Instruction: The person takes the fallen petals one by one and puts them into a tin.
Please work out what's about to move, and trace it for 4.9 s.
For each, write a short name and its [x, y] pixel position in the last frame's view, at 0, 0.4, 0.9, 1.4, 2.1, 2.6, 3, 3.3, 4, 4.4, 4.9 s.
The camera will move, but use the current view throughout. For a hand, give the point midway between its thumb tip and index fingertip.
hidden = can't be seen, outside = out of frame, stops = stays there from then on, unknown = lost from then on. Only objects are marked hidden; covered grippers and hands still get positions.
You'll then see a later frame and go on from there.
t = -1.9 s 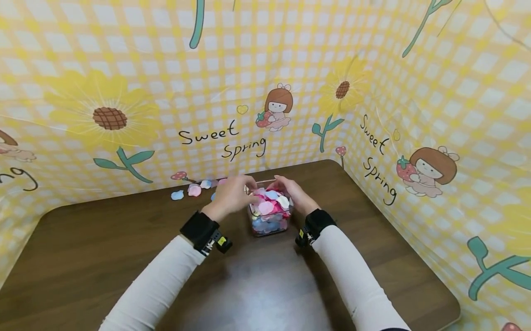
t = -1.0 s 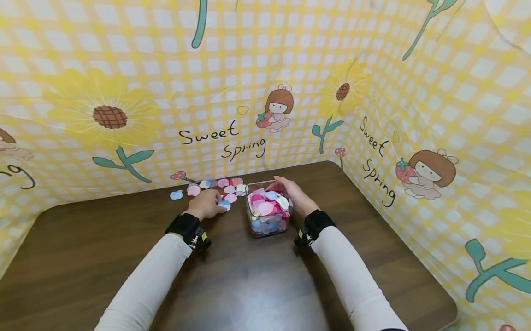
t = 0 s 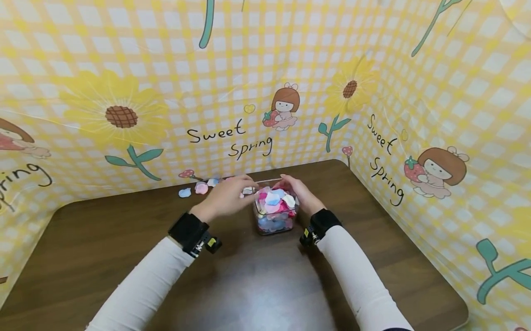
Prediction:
blue and white petal: [222, 195] [222, 195] [224, 199] [249, 181] [273, 198] [273, 198] [273, 198] [273, 198] [273, 198] [273, 198] hidden
blue petal: [185, 192] [185, 192] [185, 192] [185, 192] [185, 192] [184, 191] [192, 193] [192, 193] [215, 183] [242, 191] [275, 201]
left hand: [251, 192] [218, 185] [215, 195] [241, 178] [224, 175] [177, 191] [180, 196] [183, 192] [210, 183] [261, 183] [212, 178]

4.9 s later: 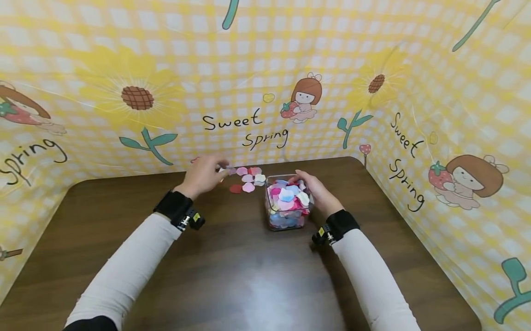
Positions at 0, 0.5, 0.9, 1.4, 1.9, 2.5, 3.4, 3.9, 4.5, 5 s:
light pink petal: [217, 177] [218, 177] [222, 182] [274, 174] [282, 186] [282, 186] [282, 186] hidden hidden hidden
magenta petal: hidden hidden [219, 190] [219, 190] [219, 190] [219, 191] [223, 195] [251, 194] [286, 194] [286, 194]
left hand: [225, 168] [212, 180] [215, 181] [262, 175] [267, 173] [211, 184] [218, 190] [272, 183] [227, 177] [206, 192]

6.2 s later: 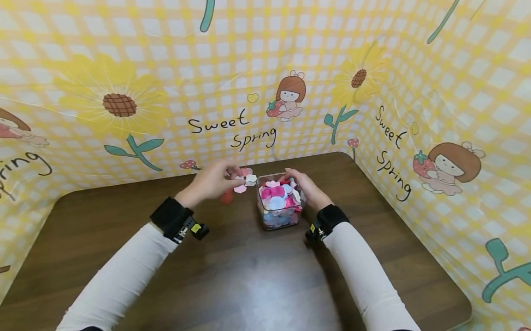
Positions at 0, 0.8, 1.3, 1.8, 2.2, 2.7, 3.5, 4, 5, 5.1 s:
orange-red petal: [227, 198] [227, 198] [285, 194] [290, 200] stops
orange-red petal: [227, 190] [227, 190] [227, 190] [227, 190] [230, 190] [241, 181] [280, 182] stops
blue and white petal: [214, 174] [214, 174] [214, 174] hidden hidden hidden hidden [214, 177] [260, 185] [267, 187]
left hand: [235, 182] [217, 195] [271, 192] [240, 176] [220, 187] [233, 181] [231, 169] [211, 178] [255, 187] [251, 184]

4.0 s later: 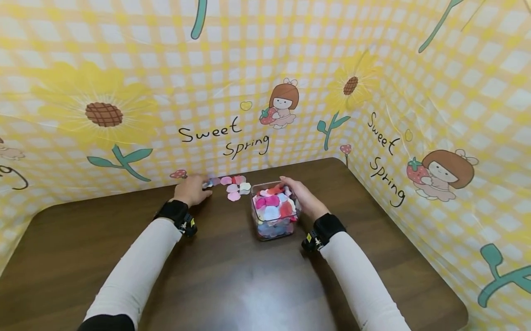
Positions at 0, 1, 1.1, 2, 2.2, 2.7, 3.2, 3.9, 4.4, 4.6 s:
blue and white petal: [206, 185] [254, 193] [262, 195] stops
lavender blue petal: [215, 181] hidden hidden [211, 186] [214, 180] [240, 196] [272, 214] stops
pale lilac petal: [232, 188] [232, 188] [232, 188] [232, 188] [232, 188] [232, 188] [232, 188] [222, 201] [281, 193] [282, 194]
left hand: [203, 186] [249, 196] [246, 193] [205, 189] [213, 183] [267, 198] [223, 183] [212, 202] [266, 195] [274, 199]

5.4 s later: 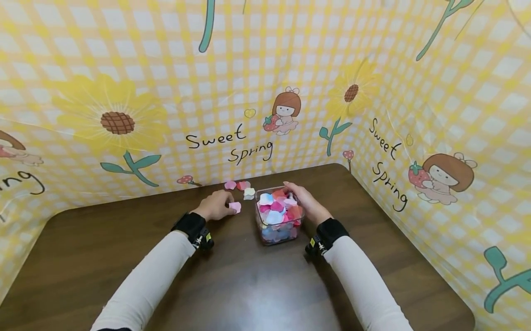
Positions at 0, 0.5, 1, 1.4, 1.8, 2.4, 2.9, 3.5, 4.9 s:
light pink petal: [235, 207] [262, 188] [280, 208] stops
pink petal: [230, 185] [230, 185] [230, 185] [230, 185] [232, 186] [260, 183] [289, 199] stops
bright red petal: [239, 186] [239, 186] [239, 186] [239, 186] [239, 186] hidden hidden [240, 186] [238, 172]
left hand: [227, 208] [256, 190] [257, 188] [226, 185] [225, 189] [256, 185] [254, 185] [230, 179] [228, 170]

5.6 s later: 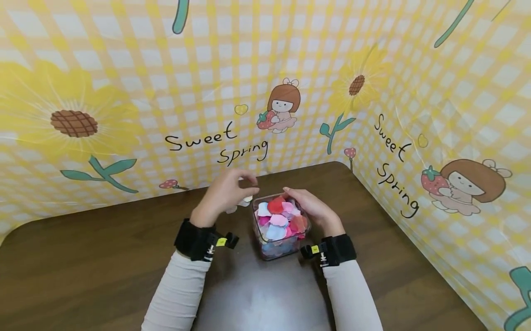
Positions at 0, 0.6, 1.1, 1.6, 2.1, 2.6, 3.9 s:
sheer pale pink petal: [231, 209] [232, 207] [252, 192] [289, 220] [292, 224] stops
cream white petal: [246, 200] [246, 200] [246, 200] [246, 200] [246, 200] [247, 198] [287, 211]
left hand: [250, 189] [222, 206] [242, 190] [284, 215] [232, 179] [239, 195] [272, 196]

